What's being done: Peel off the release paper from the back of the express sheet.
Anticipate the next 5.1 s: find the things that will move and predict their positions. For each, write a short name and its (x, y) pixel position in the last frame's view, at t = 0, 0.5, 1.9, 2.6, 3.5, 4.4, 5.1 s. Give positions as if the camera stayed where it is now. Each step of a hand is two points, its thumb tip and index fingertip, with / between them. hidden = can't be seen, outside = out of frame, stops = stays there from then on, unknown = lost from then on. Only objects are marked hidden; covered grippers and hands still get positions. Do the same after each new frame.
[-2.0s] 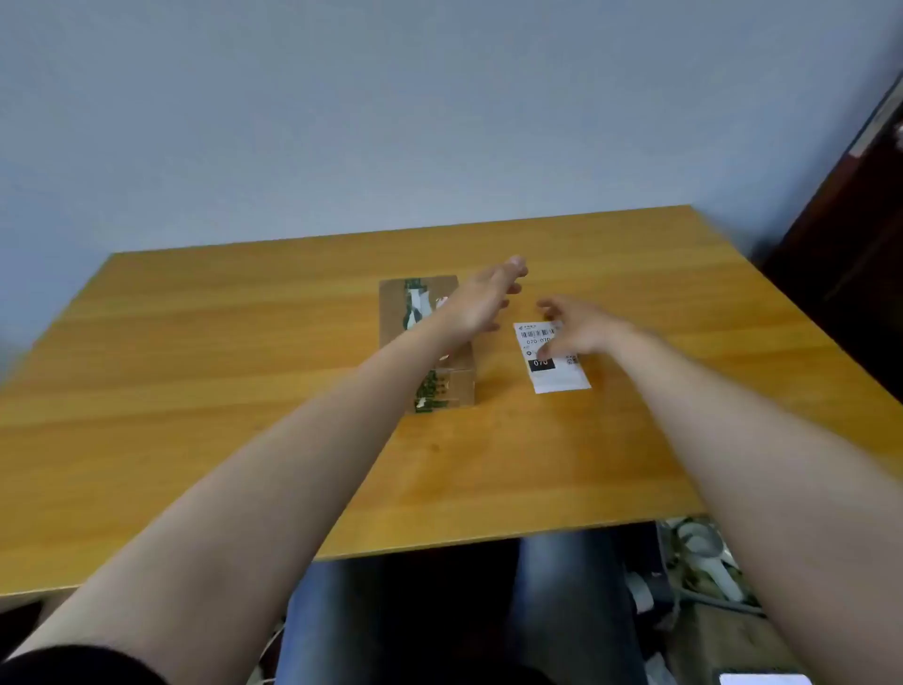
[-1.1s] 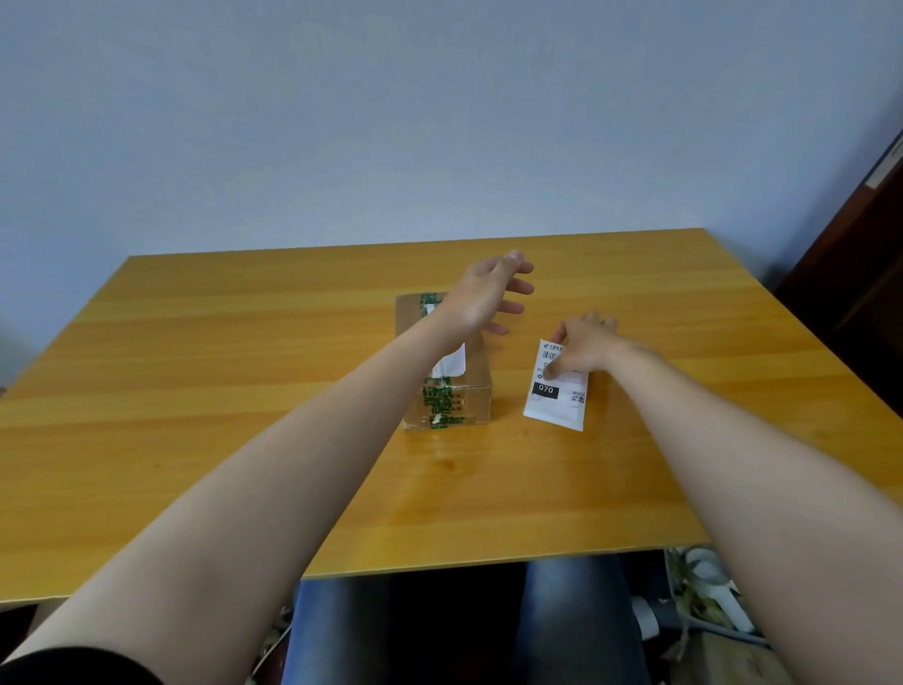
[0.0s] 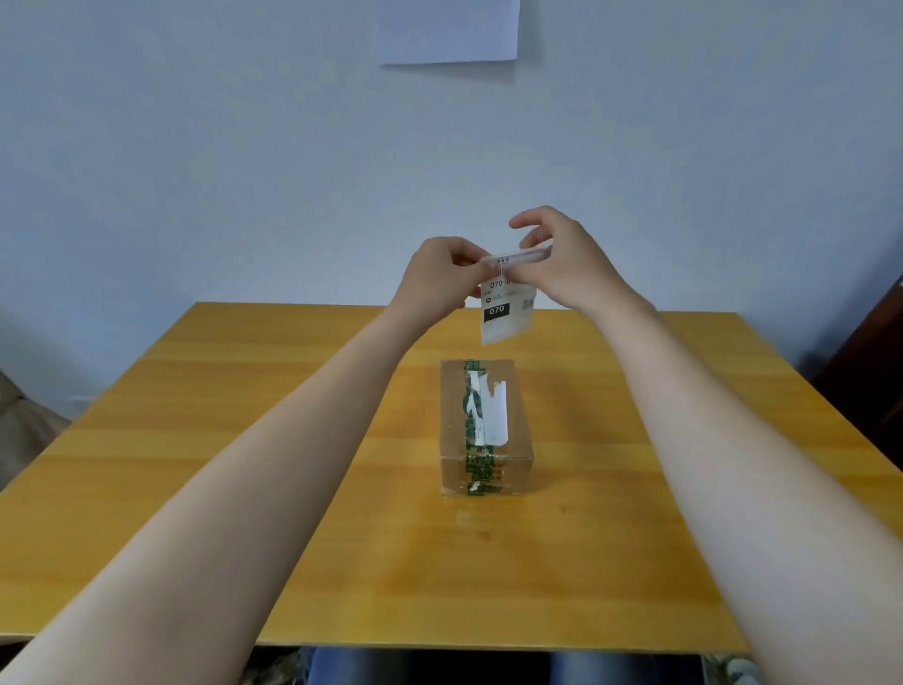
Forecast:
white printed shipping label: (508, 299) (486, 303) (487, 309) (495, 305) (499, 297) (496, 313) (491, 297)
left hand: (491, 263)/(490, 269) (476, 255)/(480, 264) (478, 261)/(487, 278) (477, 262)/(481, 276) (472, 265)/(479, 277) (487, 256)/(487, 276) (475, 269)/(482, 280)
right hand: (510, 269)/(510, 227) (485, 255)/(484, 257) (493, 269)/(488, 280) (506, 265)/(497, 273) (516, 269)/(506, 277) (506, 266)/(492, 277) (496, 271)/(491, 278)

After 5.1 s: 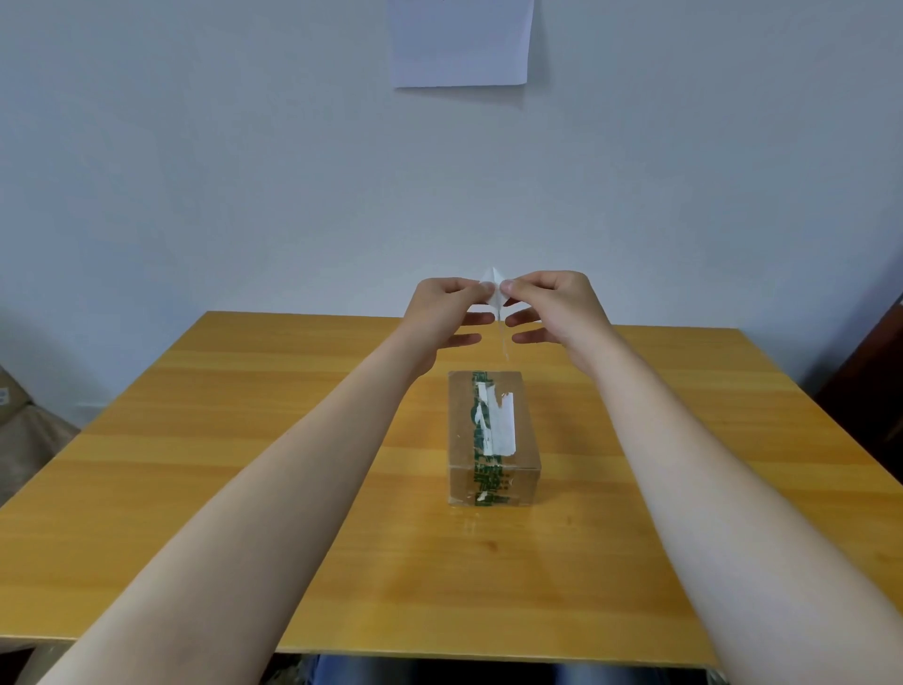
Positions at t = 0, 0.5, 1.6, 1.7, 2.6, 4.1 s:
white printed shipping label: (501, 311) (504, 301) (510, 300) (510, 299) (517, 300) (521, 299)
left hand: (486, 283)/(493, 294) (488, 288)/(495, 294) (480, 293)/(487, 297) (479, 293)/(486, 297) (477, 296)/(482, 299) (466, 301)/(468, 305)
right hand: (506, 285)/(501, 292) (512, 282)/(509, 292) (526, 284)/(522, 292) (526, 284)/(522, 292) (537, 285)/(531, 291) (547, 288)/(542, 293)

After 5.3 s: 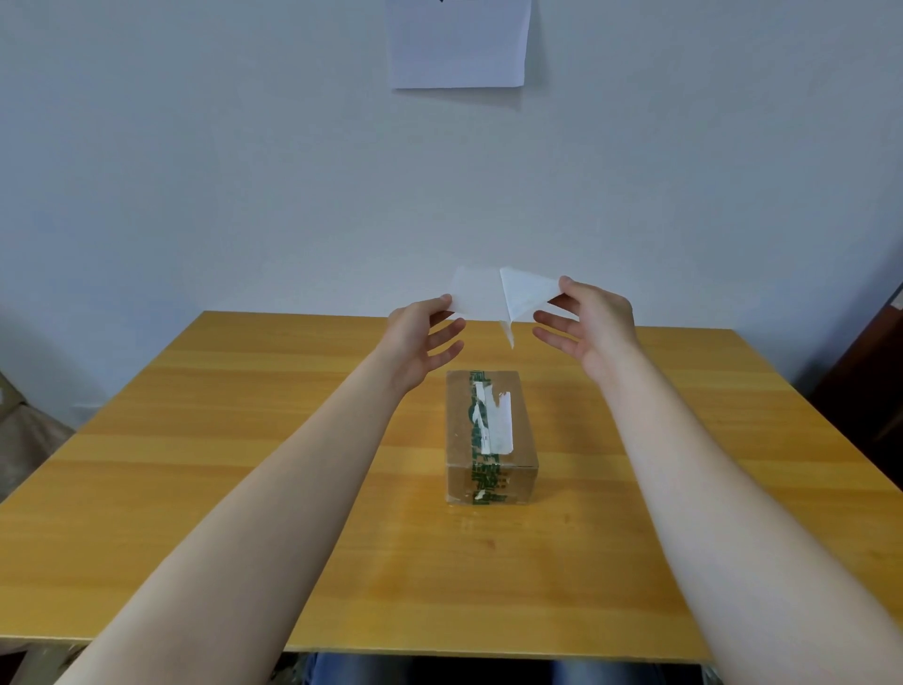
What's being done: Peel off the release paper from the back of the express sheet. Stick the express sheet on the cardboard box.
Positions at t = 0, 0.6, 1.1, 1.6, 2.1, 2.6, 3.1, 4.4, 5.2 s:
white printed shipping label: (526, 294) (532, 295) (535, 294) (536, 291) (535, 294) (535, 296) (531, 304) (536, 301) (494, 305)
translucent white release paper: (478, 294) (472, 296) (467, 296) (460, 297) (456, 298) (451, 302) (440, 311) (306, 420) (306, 420)
left hand: (451, 304)/(454, 306) (438, 308)/(438, 309) (431, 310)/(431, 311) (423, 312)/(422, 312) (418, 313)/(417, 313) (411, 315)/(411, 316) (399, 321)/(397, 321) (369, 338)/(376, 333) (492, 317)/(482, 294)
right hand: (558, 285)/(553, 292) (572, 290)/(566, 294) (579, 290)/(569, 293) (580, 291)/(569, 295) (580, 295)/(573, 300) (582, 297)/(572, 300) (578, 299)/(568, 299) (559, 306)/(551, 313) (518, 309)/(498, 312)

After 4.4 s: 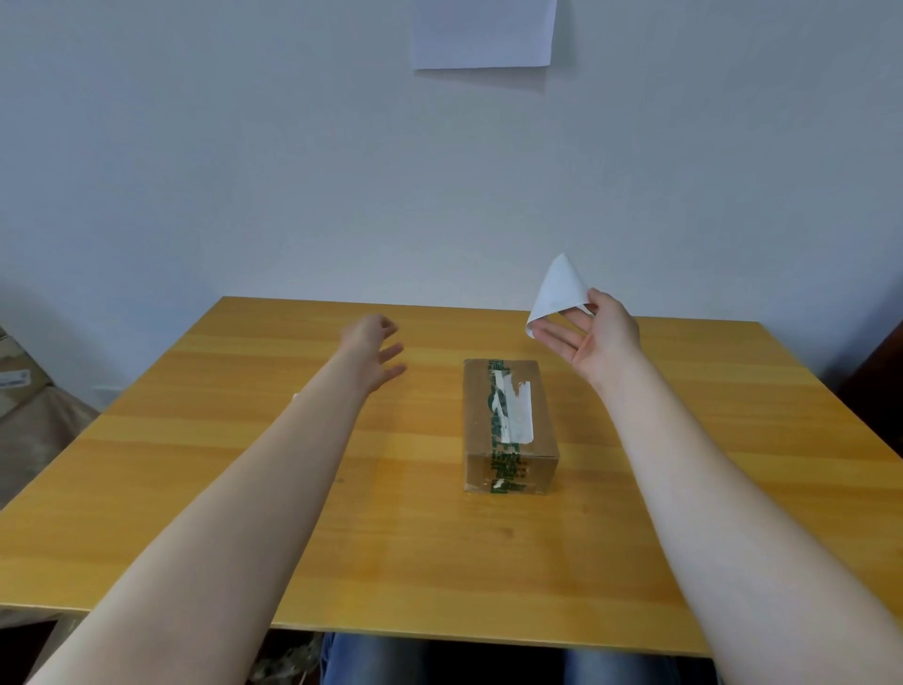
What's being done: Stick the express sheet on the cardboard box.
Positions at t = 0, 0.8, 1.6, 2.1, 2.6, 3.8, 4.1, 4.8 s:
white printed shipping label: (559, 290) (516, 292) (494, 335) (492, 343) (497, 348) (510, 386) stops
left hand: (389, 325)/(395, 320) (515, 304)/(504, 281) (481, 291)/(484, 320) (483, 308)/(485, 319) (494, 300)/(494, 310) (504, 359)/(505, 362) (505, 365)/(505, 368) (505, 367)/(504, 368)
right hand: (582, 294)/(574, 302) (541, 296)/(521, 300) (517, 375)/(529, 383) (512, 387)/(520, 395) (510, 399)/(522, 407) (521, 422)/(533, 431) (519, 427)/(534, 434) (513, 428)/(533, 432)

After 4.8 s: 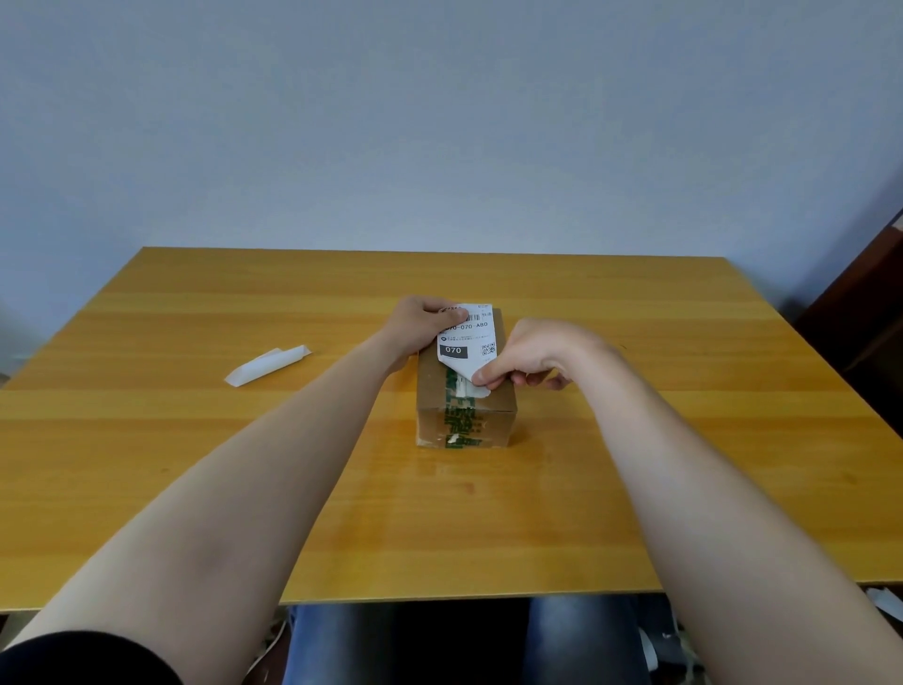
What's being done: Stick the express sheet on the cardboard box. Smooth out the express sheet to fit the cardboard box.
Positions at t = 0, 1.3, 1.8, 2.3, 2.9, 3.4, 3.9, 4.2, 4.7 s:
white printed shipping label: (467, 339) (465, 352) (467, 355) (469, 361) (467, 379) (467, 384) (458, 380) (457, 351) (450, 322)
cardboard box with green tape: (466, 379) (466, 379) (468, 387) (469, 393) (462, 413) (463, 418) (457, 415) (460, 383) (454, 346)
left hand: (464, 314)/(464, 316) (468, 330)/(436, 299) (464, 350)/(430, 308) (466, 345)/(438, 319) (466, 341)/(448, 346) (461, 330)/(441, 344) (459, 336)/(441, 370) (452, 339)/(416, 312) (447, 311)/(420, 288)
right hand: (473, 380)/(493, 384) (469, 354)/(500, 355) (459, 354)/(485, 308) (461, 353)/(486, 319) (462, 351)/(488, 343) (460, 337)/(485, 350) (452, 364)/(476, 358) (447, 348)/(467, 307) (440, 320)/(459, 282)

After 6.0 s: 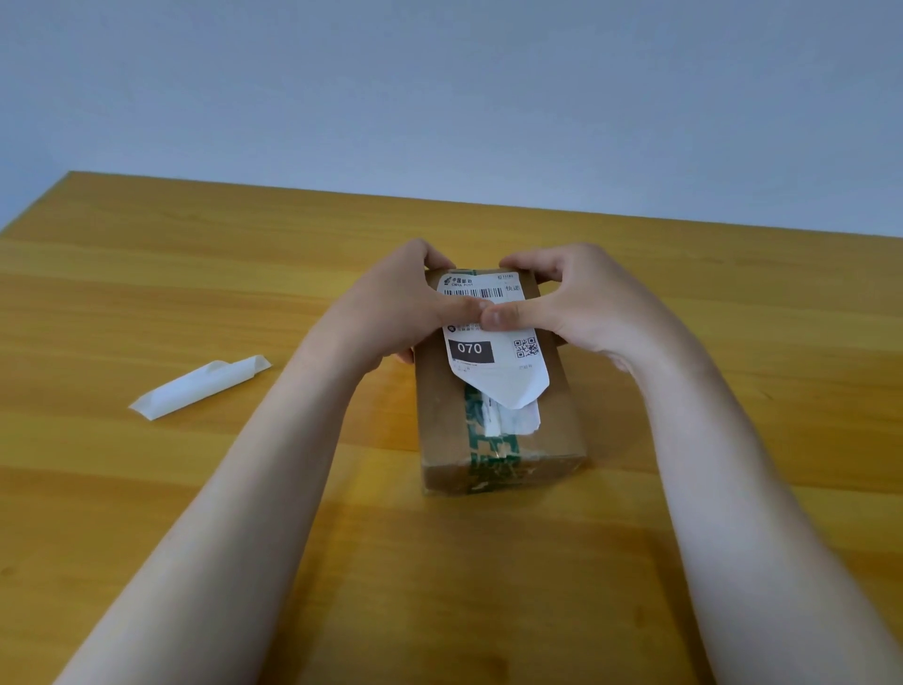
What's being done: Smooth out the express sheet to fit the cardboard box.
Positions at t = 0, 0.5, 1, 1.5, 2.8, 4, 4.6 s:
white printed shipping label: (491, 336) (494, 347) (497, 358) (490, 306) (494, 349) (486, 317) (485, 330)
cardboard box with green tape: (497, 383) (499, 392) (502, 401) (501, 355) (501, 393) (499, 366) (496, 378)
left hand: (487, 306)/(454, 278) (484, 292)/(452, 287) (480, 279)/(456, 295) (486, 260)/(456, 241) (489, 294)/(465, 288) (498, 316)/(463, 252) (498, 301)/(467, 274)
right hand: (476, 314)/(495, 252) (476, 304)/(495, 278) (478, 285)/(500, 292) (491, 261)/(501, 229) (482, 301)/(503, 272) (486, 338)/(494, 240) (475, 314)/(492, 255)

